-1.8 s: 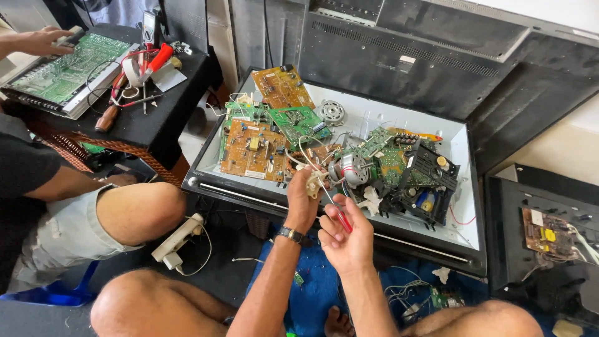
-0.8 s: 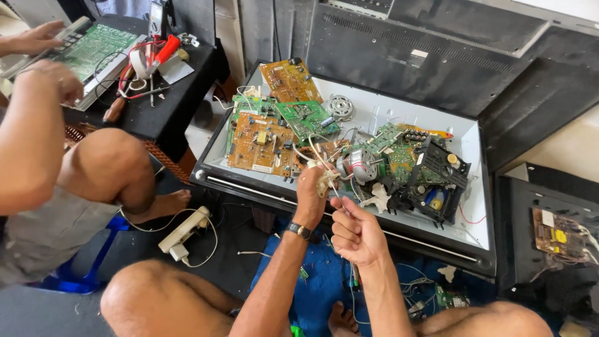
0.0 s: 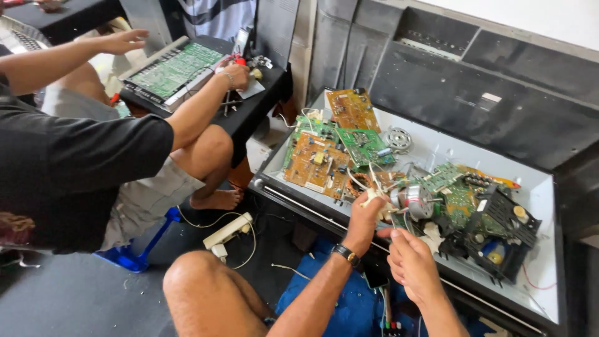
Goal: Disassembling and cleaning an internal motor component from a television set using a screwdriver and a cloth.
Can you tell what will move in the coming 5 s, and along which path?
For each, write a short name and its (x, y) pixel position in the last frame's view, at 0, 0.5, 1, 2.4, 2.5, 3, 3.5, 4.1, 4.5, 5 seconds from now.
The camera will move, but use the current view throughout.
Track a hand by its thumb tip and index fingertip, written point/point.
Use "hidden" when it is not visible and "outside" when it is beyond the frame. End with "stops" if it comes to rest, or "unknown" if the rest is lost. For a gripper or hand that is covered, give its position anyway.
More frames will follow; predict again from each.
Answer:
cream plastic component with wires: (377, 201) (379, 206) (385, 214) (383, 213) (381, 211) (385, 212) (381, 221) (356, 217) stops
red-handled screwdriver: (394, 227) (372, 311) outside (374, 334) (383, 317) (422, 244) (510, 271) (468, 264) (437, 256) (401, 246)
small white cloth: (431, 237) (431, 237) (431, 237) (431, 237) (431, 237) (430, 240) (471, 269) (442, 248) (413, 246) (443, 258)
left hand: (382, 200)/(387, 199) (375, 192)/(382, 193) (382, 194)/(391, 199) (379, 195)/(393, 201) (376, 189)/(389, 198) (376, 193)/(386, 196) (383, 204)/(378, 196) (447, 297)/(442, 272) (432, 276)/(425, 265) (392, 251)/(398, 253)
right hand: (395, 233)/(380, 234) (364, 313)/(361, 316) outside outside (412, 306)/(415, 314) (434, 249)/(440, 254) (485, 266)/(492, 272) (470, 250)/(462, 247) (418, 258)/(414, 245) (445, 267)/(451, 246)

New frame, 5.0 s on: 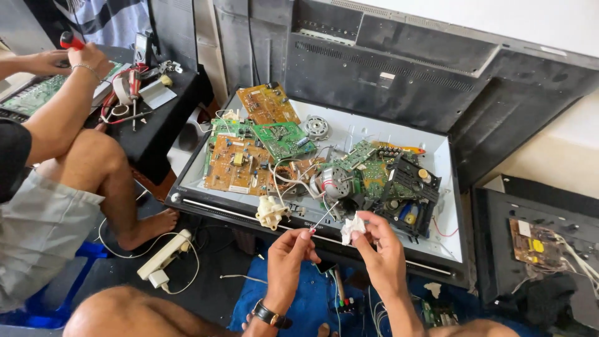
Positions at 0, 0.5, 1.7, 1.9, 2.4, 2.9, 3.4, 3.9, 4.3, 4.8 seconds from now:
red-handled screwdriver: (314, 227) (310, 223) (321, 237) (323, 235) (333, 230) (336, 242) (328, 236) (333, 238) (323, 236) (315, 238)
small white cloth: (353, 228) (333, 232) (332, 244) (337, 242) (329, 238) (344, 249) (338, 247) (338, 251) (327, 254) (324, 257)
left hand: (305, 234)/(314, 234) (305, 230)/(315, 232) (324, 243)/(325, 231) (327, 241)/(325, 234) (323, 230)/(321, 226) (340, 246)/(335, 246) (336, 241)/(332, 240) (337, 243)/(339, 235) (330, 236)/(329, 243) (316, 240)/(319, 240)
right hand: (353, 238)/(357, 216) (334, 238)/(334, 226) (327, 255)/(325, 233) (335, 257)/(338, 226) (328, 251)/(326, 256) (352, 245)/(349, 239) (342, 244)/(337, 242) (343, 243)/(336, 262) (341, 241)/(328, 268) (332, 250)/(328, 280)

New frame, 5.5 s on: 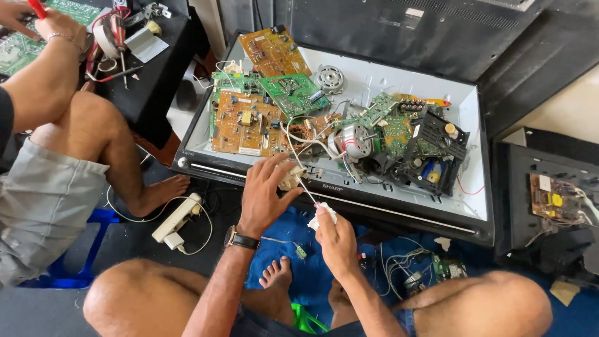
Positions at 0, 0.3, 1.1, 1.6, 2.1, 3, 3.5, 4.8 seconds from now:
small white cloth: (321, 217) (325, 219) (322, 216) (315, 209) (312, 212) (322, 205) (317, 204) (322, 199)
left hand: (302, 190)/(294, 162) (299, 185)/(295, 161) (300, 178)/(294, 164) (301, 178)/(295, 167) (301, 175)/(295, 166) (303, 177)/(296, 169) (305, 181)/(296, 171) (303, 183)/(296, 170)
right hand: (322, 211)/(310, 219) (325, 213)/(312, 215) (324, 204)/(325, 230) (325, 195)/(308, 213) (323, 194)/(311, 213) (314, 198)/(326, 218) (324, 203)/(332, 210) (315, 192)/(329, 212)

